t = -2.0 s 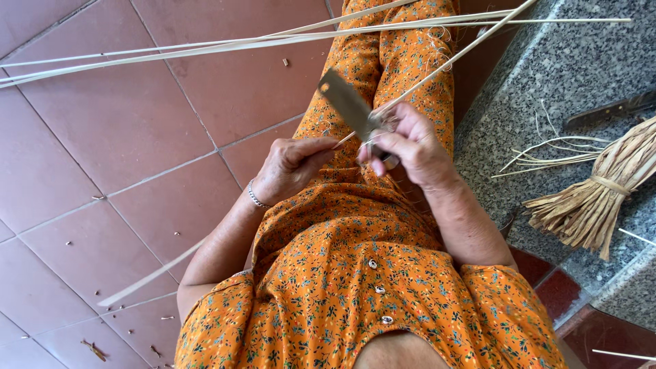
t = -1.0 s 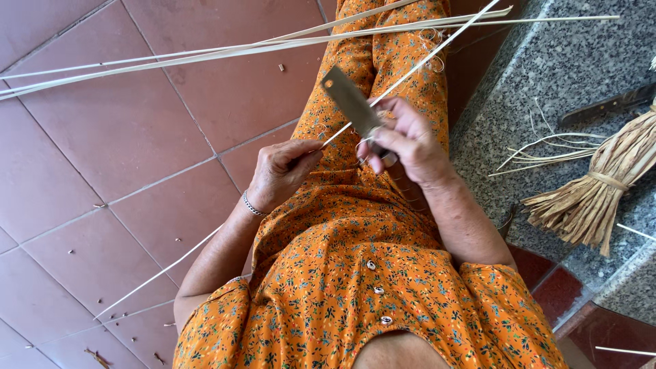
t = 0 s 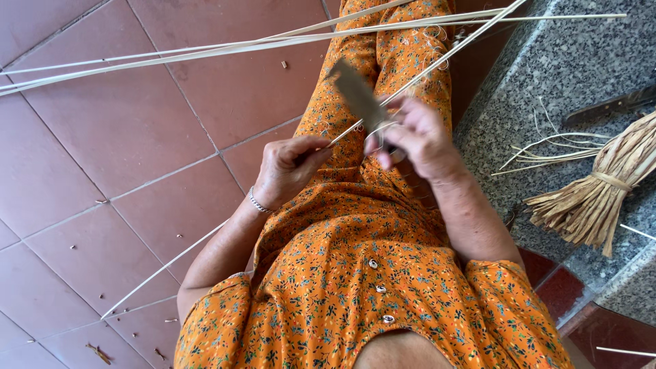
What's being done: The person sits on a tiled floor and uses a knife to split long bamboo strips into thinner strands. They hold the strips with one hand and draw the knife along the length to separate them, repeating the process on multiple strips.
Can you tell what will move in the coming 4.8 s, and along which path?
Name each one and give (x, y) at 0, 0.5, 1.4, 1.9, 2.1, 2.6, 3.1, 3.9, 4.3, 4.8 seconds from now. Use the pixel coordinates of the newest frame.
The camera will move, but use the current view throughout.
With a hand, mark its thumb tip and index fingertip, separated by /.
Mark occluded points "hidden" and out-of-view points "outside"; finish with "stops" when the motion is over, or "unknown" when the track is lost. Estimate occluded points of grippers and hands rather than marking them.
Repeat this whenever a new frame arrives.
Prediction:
cleaver with wooden handle: (377, 125) (402, 109) (419, 112) (433, 99) (375, 137) (419, 119) (436, 112) (450, 118) (495, 98) (413, 133)
long thin bamboo strip: (328, 146) (328, 149) (326, 158) (320, 159) (345, 145) (343, 155) (347, 149) (341, 161) (342, 148) (352, 151)
left hand: (327, 153)/(328, 146) (327, 155)/(331, 147) (313, 173)/(320, 161) (310, 176)/(314, 161) (338, 153)/(344, 143) (333, 166)/(338, 155) (335, 162)/(338, 150) (332, 169)/(339, 159) (301, 167)/(308, 160) (372, 148)/(373, 137)
right hand: (384, 126)/(376, 111) (405, 110)/(400, 89) (427, 107)/(422, 95) (434, 99)/(431, 91) (380, 132)/(377, 127) (423, 116)/(419, 109) (438, 111)/(437, 102) (452, 115)/(451, 106) (501, 92)/(504, 80) (421, 129)/(420, 121)

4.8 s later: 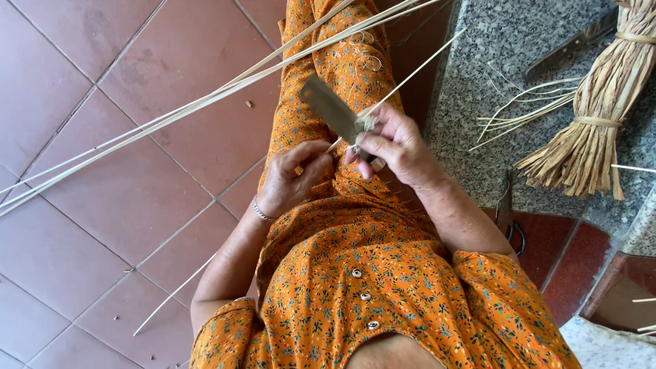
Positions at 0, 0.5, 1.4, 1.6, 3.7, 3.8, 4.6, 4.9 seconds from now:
cleaver with wooden handle: (357, 137) (378, 128) (435, 133) (365, 140) (365, 115) (370, 105) (385, 119) (388, 126)
long thin bamboo strip: (308, 170) (304, 177) (286, 165) (285, 175) hidden hidden (253, 153) (286, 159)
left hand: (327, 161)/(326, 151) (324, 164)/(325, 159) (306, 145)/(311, 143) (318, 150)/(320, 144) unknown
right hand: (362, 133)/(360, 125) (384, 125)/(379, 114) (437, 119)/(408, 81) (369, 135)/(356, 105) (381, 81)/(324, 72) (384, 61)/(339, 57) (399, 82)/(356, 101) (388, 105)/(366, 88)

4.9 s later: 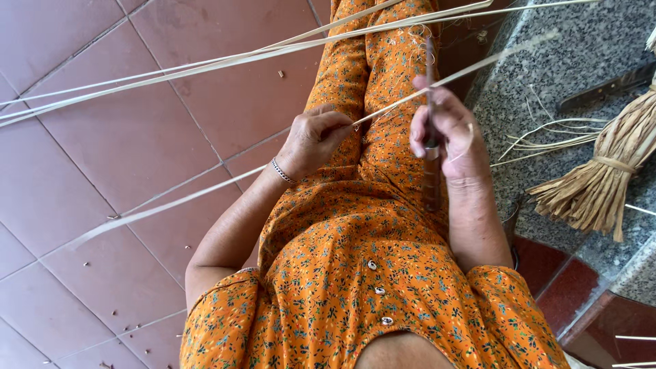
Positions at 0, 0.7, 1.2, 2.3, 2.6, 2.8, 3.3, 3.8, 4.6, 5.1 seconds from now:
cleaver with wooden handle: (432, 128) (380, 143) (397, 132) (503, 91) (456, 120) (385, 143) (386, 149) (420, 126) (372, 154) (381, 148)
long thin bamboo strip: (318, 138) (331, 149) (333, 156) (308, 163) (311, 148) (340, 143) (338, 156) (312, 177) (330, 165) (323, 169)
left hand: (349, 130)/(349, 125) (353, 144)/(354, 135) (334, 160)/(334, 154) (307, 170)/(310, 163) (322, 145)/(326, 137) (347, 143)/(352, 135) (342, 158)/(344, 152) (326, 171)/(327, 166) (335, 162)/(338, 157) (335, 165)/(338, 161)
right hand: (440, 106)/(418, 85) (381, 136)/(374, 119) (401, 124)/(399, 113) (518, 70)/(521, 63) (464, 111)/(460, 92) (391, 142)/(386, 112) (386, 142)/(383, 131) (422, 117)/(423, 107) (373, 149)/(368, 140) (382, 141)/(380, 133)

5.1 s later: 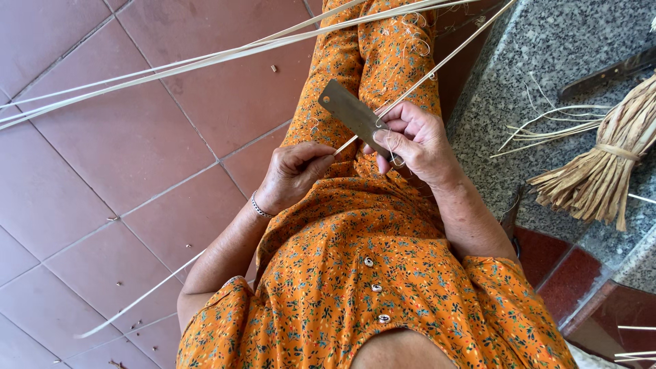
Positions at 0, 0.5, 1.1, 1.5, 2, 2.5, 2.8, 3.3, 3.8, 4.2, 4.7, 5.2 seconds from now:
cleaver with wooden handle: (378, 141) (431, 115) (478, 105) (487, 103) (393, 144) (395, 146) (417, 135) (437, 123) (416, 126) (378, 144) (425, 123) (409, 132)
long thin bamboo strip: (320, 165) (297, 179) (284, 164) (354, 132) (354, 140) (357, 147) (354, 152) (348, 154) (341, 147) (349, 144) (347, 151) (341, 155)
left hand: (331, 161)/(334, 156) (321, 166)/(324, 160) (309, 151)/(311, 149) (335, 143)/(337, 142) (348, 147)/(351, 143) (355, 154)/(358, 147) (348, 160)/(351, 154) (330, 169)/(335, 163) (314, 164)/(319, 159) (355, 149)/(355, 140) (347, 156)/(350, 149) (334, 164)/(336, 157)
right hand: (379, 134)/(376, 126) (430, 105)/(429, 95) (488, 91)/(482, 74) (491, 89)/(490, 79) (400, 142)/(391, 119) (401, 140)/(396, 131) (420, 128)/(418, 118) (438, 116)/(439, 109) (422, 120)/(418, 110) (383, 141)/(378, 129) (424, 117)/(423, 110) (413, 125)/(410, 117)

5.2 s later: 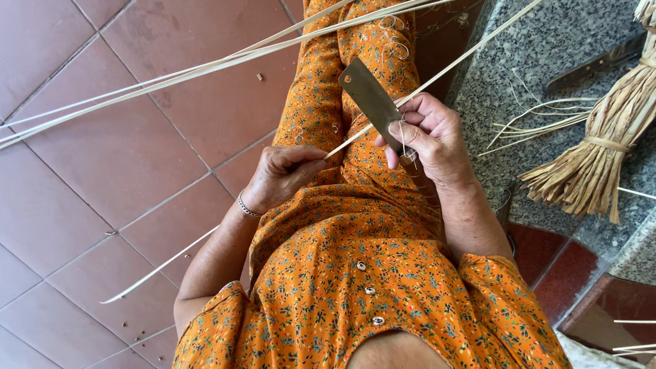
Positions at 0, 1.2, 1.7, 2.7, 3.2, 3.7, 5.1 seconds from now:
cleaver with wooden handle: (393, 130) (441, 97) (359, 133) (400, 128) (360, 133) (390, 117) (366, 148)
long thin bamboo strip: (328, 156) (284, 171) (290, 163) (216, 171) (171, 185) (163, 175) (166, 188)
left hand: (322, 166)/(324, 158) (277, 180)/(282, 173) (329, 140)/(331, 133) (272, 143)/(269, 140) (323, 116)/(323, 110) (325, 117)/(320, 112) (333, 136)/(324, 134)
right hand: (396, 123)/(393, 115) (438, 84)/(435, 75) (362, 130)/(358, 121) (416, 123)/(403, 68) (363, 131)/(344, 91) (406, 107)/(375, 84) (386, 142)/(339, 124)

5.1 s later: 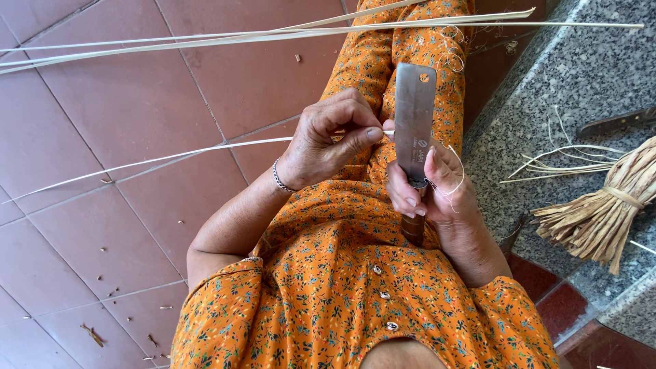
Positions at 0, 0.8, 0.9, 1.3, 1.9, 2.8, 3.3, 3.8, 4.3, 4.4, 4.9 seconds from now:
cleaver with wooden handle: (413, 156) (407, 158) (405, 158) (413, 155) (410, 156) (404, 154) (416, 160) (399, 160) (421, 153) (422, 153) (414, 158)
long thin bamboo strip: (200, 151) (200, 155) (200, 155) (205, 154) (212, 158) (234, 165) (255, 151) (271, 155) (289, 152) (292, 152) (306, 154)
left hand: (381, 136)/(373, 132) (381, 143)/(371, 138) (381, 143)/(371, 139) (374, 144)/(365, 142) (379, 147)/(375, 142) (386, 146)/(380, 147) (372, 153)/(366, 150) (386, 154)/(379, 152) (361, 145)/(353, 146) (363, 146)/(355, 147) (373, 150)/(364, 151)
right hand: (438, 154)/(389, 125) (427, 151)/(388, 133) (426, 149)/(388, 133) (436, 144)/(379, 135) (436, 142)/(384, 136) (428, 142)/(383, 142) (440, 152)/(385, 143) (422, 153)/(382, 144) (446, 139)/(380, 137) (447, 142)/(379, 139) (436, 149)/(378, 144)

